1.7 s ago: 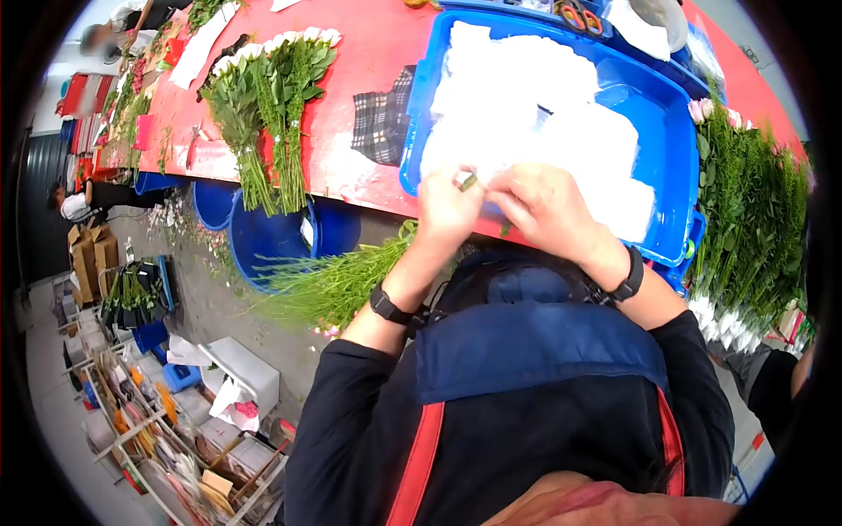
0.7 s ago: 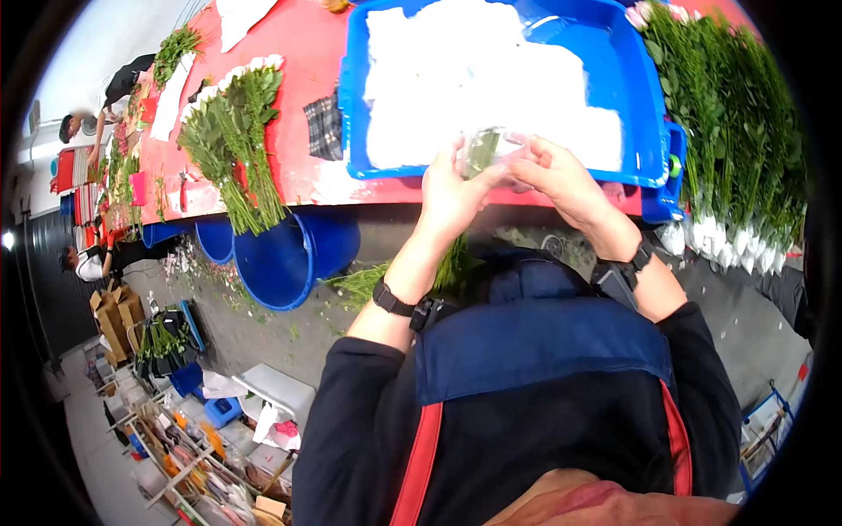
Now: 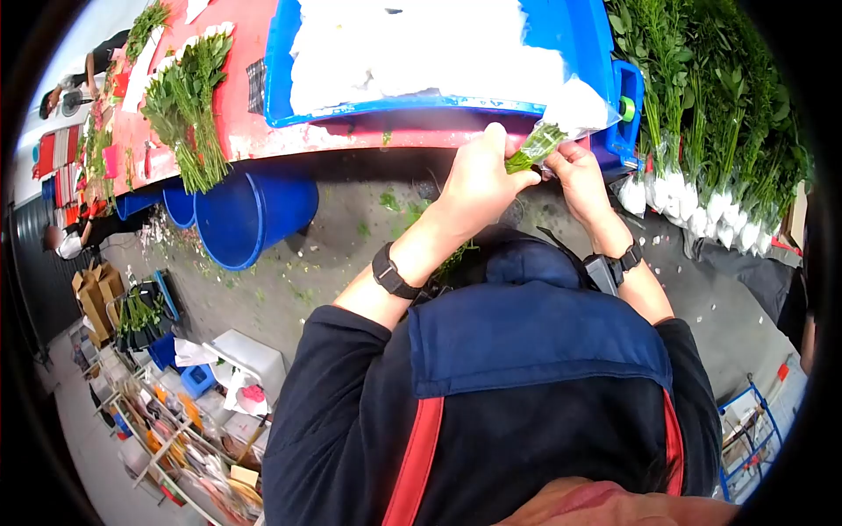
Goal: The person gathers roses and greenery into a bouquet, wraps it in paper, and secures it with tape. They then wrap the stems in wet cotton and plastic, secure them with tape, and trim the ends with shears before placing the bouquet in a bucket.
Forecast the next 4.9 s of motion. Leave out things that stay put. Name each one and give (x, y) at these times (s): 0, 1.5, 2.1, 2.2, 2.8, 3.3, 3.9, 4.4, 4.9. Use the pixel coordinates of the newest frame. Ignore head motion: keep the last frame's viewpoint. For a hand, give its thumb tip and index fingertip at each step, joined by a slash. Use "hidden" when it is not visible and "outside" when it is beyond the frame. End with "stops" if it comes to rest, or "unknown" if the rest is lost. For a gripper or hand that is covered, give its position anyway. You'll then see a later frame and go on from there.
pink rose and greenery bouquet: (458, 252) (470, 252) (483, 245) (489, 245) (505, 257) (450, 223) (527, 245) (458, 240) (462, 258)
small clear plastic bag: (574, 113) (573, 127) (578, 132) (579, 129) (591, 146) (612, 186) (668, 244) (623, 157) (627, 241)
left hand: (537, 176)/(508, 155) (537, 171)/(531, 168) (544, 174)/(544, 149) (548, 173)/(551, 148) (588, 192)/(579, 159) (587, 209)/(574, 198) (648, 273)/(629, 267) (606, 193)/(592, 180) (596, 264)/(581, 252)
right hand: (543, 149)/(533, 146) (553, 145)/(543, 153) (553, 178)/(548, 183) (555, 183)/(550, 188) (558, 203)/(555, 197) (636, 156)/(635, 155) (647, 217)/(653, 197) (614, 232)/(609, 236) (635, 215)/(619, 195)

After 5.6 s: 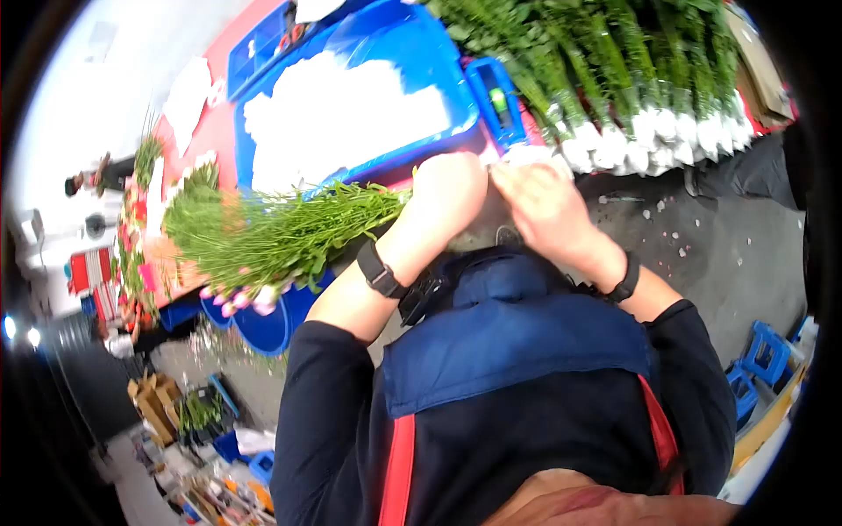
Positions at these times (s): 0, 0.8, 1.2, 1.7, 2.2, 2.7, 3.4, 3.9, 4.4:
white rose and greenery bouquet: (205, 222) (205, 222) (205, 222) (207, 213) (209, 206) (174, 201) (227, 260) (262, 317) (315, 244)
left hand: (474, 176)/(465, 168) (460, 181)/(476, 146) (293, 261)/(285, 249) unknown
right hand: (517, 199)/(502, 169) (760, 124)/(769, 119) (728, 107)/(731, 90) unknown

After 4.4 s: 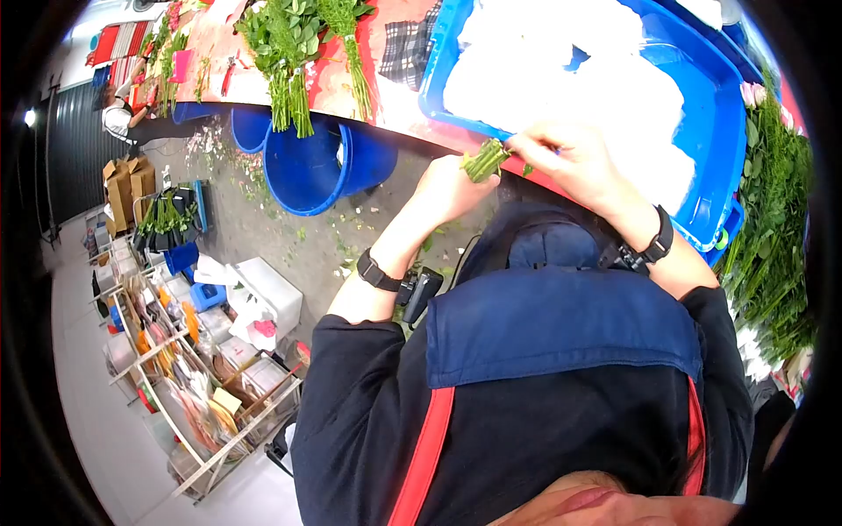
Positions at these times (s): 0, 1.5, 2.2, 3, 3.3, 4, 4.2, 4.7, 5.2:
white rose and greenery bouquet: (471, 171) (586, 178) (674, 209) (689, 196) (665, 189) (671, 192) (671, 201) (679, 196) (646, 166)
white wet cotton piece: hidden hidden hidden hidden (680, 139) (648, 126) (641, 126) (641, 128) (614, 98)
left hand: (496, 180)/(484, 170) (593, 132)/(583, 125) (638, 154)/(631, 151) (647, 150)/(632, 148) (634, 160)/(617, 160) (643, 168)/(637, 164) (639, 141)/(641, 153) (633, 121)/(641, 143) (606, 117)/(602, 135)
right hand: (507, 159)/(514, 150) (649, 127)/(642, 120) (664, 159)/(659, 154) (704, 133)/(707, 128) (688, 140)/(690, 135) (654, 141)/(659, 107) (657, 139)/(641, 113) (641, 138)/(634, 129) (618, 95)/(598, 91)

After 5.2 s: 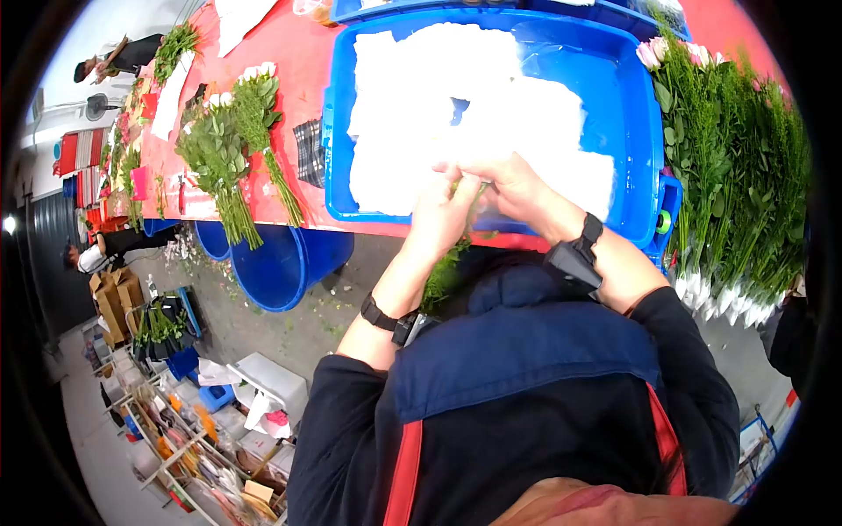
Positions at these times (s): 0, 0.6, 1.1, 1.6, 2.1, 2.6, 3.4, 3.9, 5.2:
white rose and greenery bouquet: (450, 260) (307, 288) (380, 255) (365, 276) (358, 280) (350, 291) (308, 283) (322, 295) (506, 335)
white wet cotton piece: (474, 155) (388, 149) (410, 165) (395, 190) (391, 195) (381, 204) (303, 217) (301, 179) (641, 301)
small clear plastic bag: hidden (518, 67) (427, 169) (406, 197) (395, 203) (384, 212) (311, 227) (313, 199) (635, 302)
left hand: (473, 177)/(478, 193) (394, 168)/(390, 169) (389, 183)/(404, 187) (378, 211)/(380, 211) (366, 221)/(371, 221) (357, 231)/(361, 225) (286, 217)/(287, 211) (312, 242)/(317, 226) (607, 320)/(596, 307)
right hand: (471, 155)/(453, 158) (521, 62)/(525, 56) (432, 180)/(422, 168) (417, 211)/(424, 205) (401, 211)/(400, 199) (385, 217)/(388, 207) (339, 256)/(336, 249) (324, 271)/(325, 259) (658, 271)/(658, 271)

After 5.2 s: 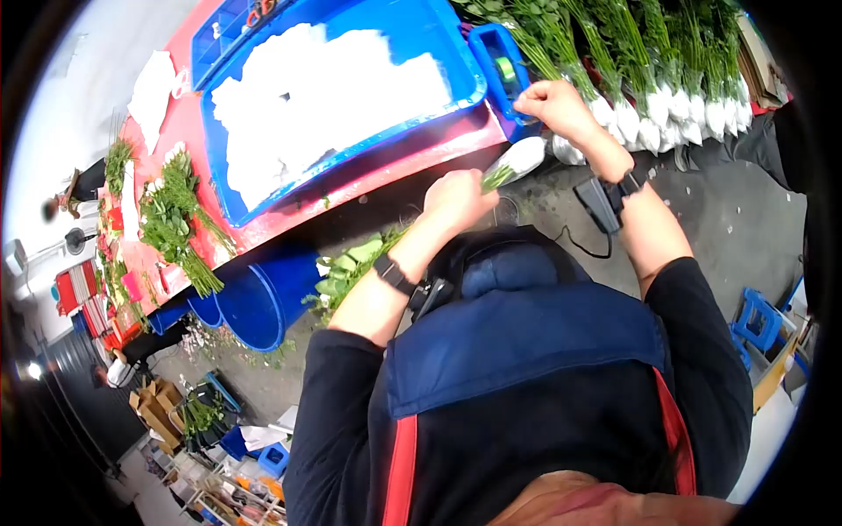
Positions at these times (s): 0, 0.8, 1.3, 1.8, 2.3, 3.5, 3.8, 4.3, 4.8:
white rose and greenery bouquet: (375, 256) (416, 267) (344, 300) (333, 340) (338, 277) hidden hidden hidden hidden
slim rose and greenery bouquet: (191, 197) (191, 197) (191, 197) (191, 197) (191, 197) (191, 197) (191, 197) (178, 199) (171, 191)
white wet cotton piece: (525, 155) (617, 179) (561, 176) (492, 176) (525, 136) hidden hidden hidden hidden
small clear plastic bag: (518, 160) (610, 183) (555, 182) (488, 185) (518, 141) hidden hidden hidden hidden
left hand: (490, 195)/(475, 190) (564, 225)/(542, 222) (470, 203)/(458, 202) (464, 251)/(451, 250) (468, 178)/(450, 182) (326, 227)/(307, 210) (219, 257)/(221, 257) (184, 206)/(189, 209) (159, 217)/(161, 211)
right hand: (518, 112)/(523, 114) (547, 153)/(542, 144) (480, 189)/(484, 206) (482, 196)/(479, 180) (501, 190)/(481, 169) (700, 63)/(717, 59) (704, 54)/(730, 62) (240, 180)/(225, 172) (186, 230)/(196, 225)

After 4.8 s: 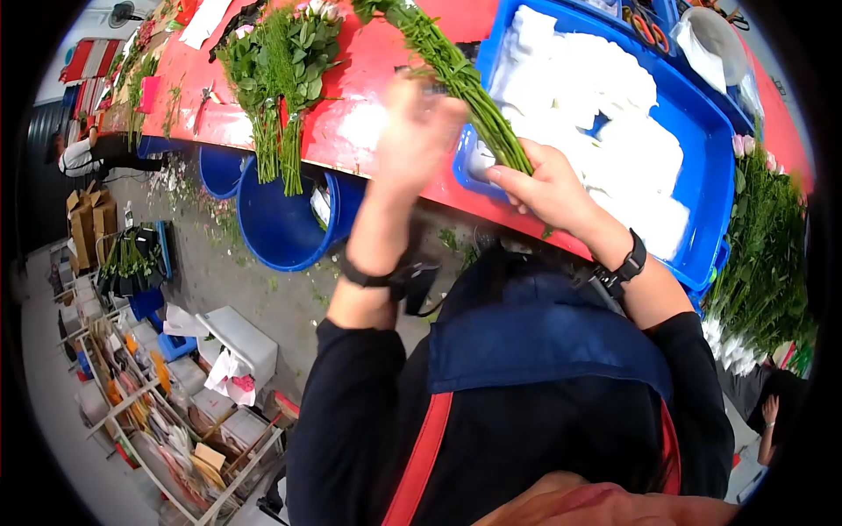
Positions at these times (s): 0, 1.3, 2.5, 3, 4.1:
slim rose and greenery bouquet: (447, 66) (549, 301) (333, 328) (286, 379) (229, 306)
left hand: (460, 102)/(435, 83) (603, 288)/(590, 284) (458, 348)/(444, 302) (309, 334)/(308, 335) (222, 261)/(218, 264)
right hand: (487, 174)/(498, 177) (610, 263)/(611, 264) (461, 313)/(464, 298) (290, 320)/(283, 318) (206, 110)/(214, 102)

